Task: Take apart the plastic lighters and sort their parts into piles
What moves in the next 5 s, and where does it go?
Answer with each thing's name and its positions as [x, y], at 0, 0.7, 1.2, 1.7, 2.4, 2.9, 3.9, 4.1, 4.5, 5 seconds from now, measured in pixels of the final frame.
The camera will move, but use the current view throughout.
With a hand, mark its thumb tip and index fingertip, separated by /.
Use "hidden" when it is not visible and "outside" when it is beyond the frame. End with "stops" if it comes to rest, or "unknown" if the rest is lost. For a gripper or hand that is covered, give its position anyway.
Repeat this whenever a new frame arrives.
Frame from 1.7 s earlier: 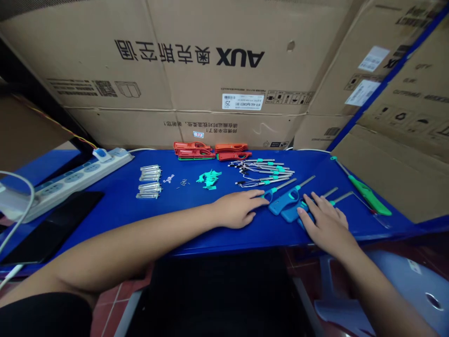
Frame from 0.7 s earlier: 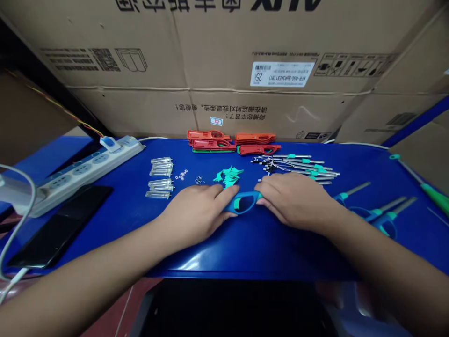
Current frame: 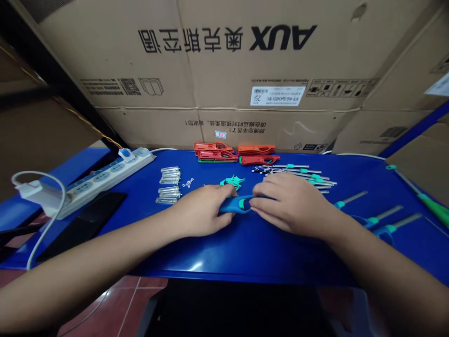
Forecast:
blue lighter body (lower shell): [237, 205] [242, 224] [245, 205] [239, 206] [229, 212] [237, 217] stops
blue lighter cover shell: hidden hidden hidden hidden hidden [254, 211] [257, 150] [251, 158] [252, 158] [253, 152]
left hand: [230, 217]/[235, 206] [241, 235]/[244, 221] [237, 201]/[239, 203] [237, 217]/[236, 197] [237, 221]/[240, 180] [230, 219]/[239, 204] [227, 229]/[235, 216] stops
right hand: [257, 212]/[251, 207] [260, 230]/[263, 230] [262, 209]/[250, 192] [257, 214]/[246, 203] [240, 217]/[228, 209] [255, 198]/[248, 198] [272, 161]/[273, 163] [266, 163]/[266, 164] [262, 163]/[267, 161] [262, 153]/[265, 153]

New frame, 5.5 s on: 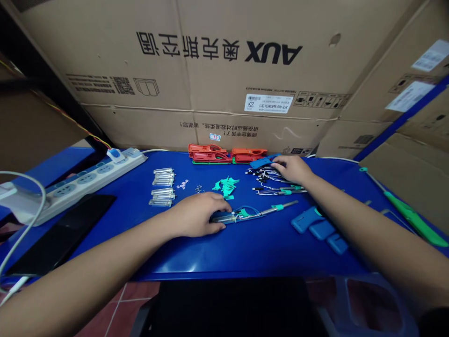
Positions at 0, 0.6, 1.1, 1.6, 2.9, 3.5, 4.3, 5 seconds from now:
blue lighter cover shell: [264, 162] [262, 166] [246, 168] [251, 171] stops
clear gas tank: [224, 218] [224, 218] [224, 218] [224, 218] [225, 214] [211, 198] [213, 260] [169, 233]
left hand: [224, 227]/[232, 215] [224, 228]/[232, 216] [223, 228]/[231, 214] [223, 229]/[228, 216] [230, 219]/[236, 215] [213, 201]/[219, 198] [209, 259]/[220, 257] [171, 233]/[181, 229]
right hand: [273, 164]/[271, 164] [273, 172]/[271, 172] [256, 175]/[257, 175] [264, 221]/[265, 219] [247, 219]/[247, 222] [242, 224]/[242, 226] [229, 261]/[232, 267] [199, 185]/[202, 188]

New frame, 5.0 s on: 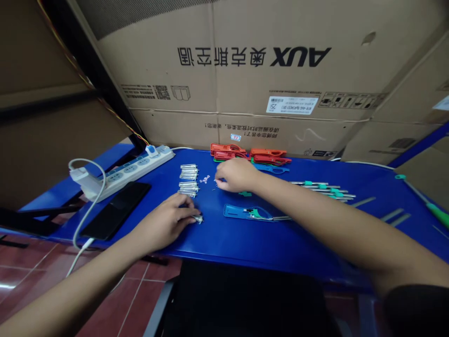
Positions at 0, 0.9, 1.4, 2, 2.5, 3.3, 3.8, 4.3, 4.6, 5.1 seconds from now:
blue lighter body (lower shell): [246, 213] [246, 213] [246, 213] [246, 213] [252, 213] [255, 214] [254, 216] [256, 219] [254, 219] [252, 219]
clear gas tank: [196, 218] hidden hidden hidden [178, 190] stops
green plastic trigger: [255, 213] [255, 213] [255, 213] [255, 213] [258, 211] [253, 181] hidden hidden hidden hidden
metal nozzle tube with wires: [282, 218] [282, 218] [282, 218] [282, 218] [282, 218] [282, 218] [276, 214] [270, 210] [272, 209] [298, 213]
left hand: [197, 218]/[205, 216] [194, 177]/[193, 165] [189, 177]/[191, 167] [228, 188]/[227, 185] [250, 218]/[253, 212] [245, 225]/[246, 209] [242, 223]/[244, 210] [243, 227]/[245, 214] [239, 228]/[237, 208] [237, 229]/[239, 212]
right hand: [221, 180]/[223, 183] [245, 178]/[237, 176] [203, 185]/[198, 181] [253, 191]/[254, 193] [255, 215]/[266, 220] [254, 186]/[261, 189] [268, 220]/[270, 221] [269, 211]/[273, 212] [276, 213]/[271, 209] [295, 215]/[293, 212]

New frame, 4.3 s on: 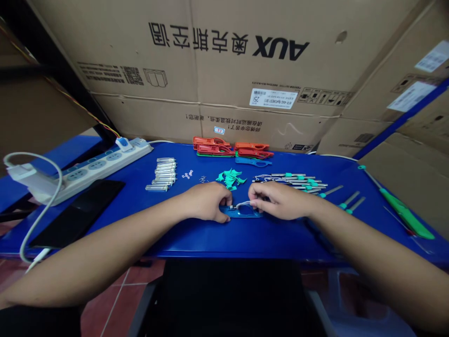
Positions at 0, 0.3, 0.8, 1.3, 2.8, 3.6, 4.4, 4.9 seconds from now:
metal nozzle tube with wires: [251, 202] [253, 201] [275, 204] [301, 198] hidden hidden hidden hidden
blue lighter with metal nozzle: [307, 209] [307, 209] [307, 209] [307, 209] [307, 209] [307, 209] [284, 204] [249, 206]
left hand: [227, 221]/[229, 208] [223, 223]/[221, 202] [221, 224]/[223, 207] [224, 223]/[223, 208] [222, 223]/[222, 209] [226, 221]/[227, 208] [225, 224]/[228, 207] [246, 218]/[249, 195]
right hand: [252, 203]/[255, 204] [258, 205]/[254, 202] [276, 206]/[274, 203] [308, 199]/[304, 199] [291, 197]/[281, 162] [317, 189]/[306, 179] [305, 211]/[306, 214] [275, 217]/[272, 215]

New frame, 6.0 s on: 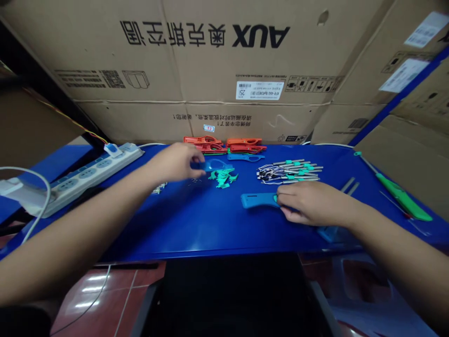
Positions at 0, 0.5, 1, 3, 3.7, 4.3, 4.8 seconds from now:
blue lighter body (lower shell): [210, 167] [215, 159] [206, 161] stops
blue lighter with metal nozzle: [262, 200] [233, 214] [236, 208] [209, 250] [237, 204] [239, 208] [239, 208]
left hand: [206, 176]/[205, 169] [221, 171]/[217, 166] [223, 215]/[227, 204] unknown
right hand: [283, 207]/[283, 209] [256, 221]/[254, 218] [261, 208]/[255, 202] [261, 243]/[253, 224] [245, 209]/[242, 198] [249, 212]/[246, 203] [251, 216]/[246, 204]

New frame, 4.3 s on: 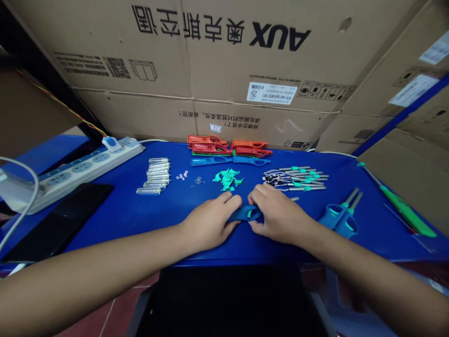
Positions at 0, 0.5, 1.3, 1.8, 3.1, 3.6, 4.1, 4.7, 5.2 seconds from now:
blue lighter with metal nozzle: [244, 213] [244, 214] [242, 213] [247, 206] [239, 219] [232, 221] [231, 216] [242, 216] [246, 217]
blue lighter cover shell: hidden hidden hidden hidden hidden hidden hidden [241, 212] [235, 189]
left hand: [237, 220]/[237, 213] [232, 220]/[236, 210] [237, 220]/[243, 196] [240, 218]/[242, 197] [236, 230]/[219, 218] [232, 230]/[229, 219] [231, 223]/[236, 202] [233, 223]/[233, 210] [226, 182]/[219, 195]
right hand: [255, 218]/[253, 209] [258, 223]/[253, 210] [246, 218]/[243, 209] [250, 212]/[244, 202] [249, 226]/[242, 216] [241, 228]/[244, 222] [240, 216]/[232, 204] [260, 221]/[245, 208] [252, 200]/[248, 189]

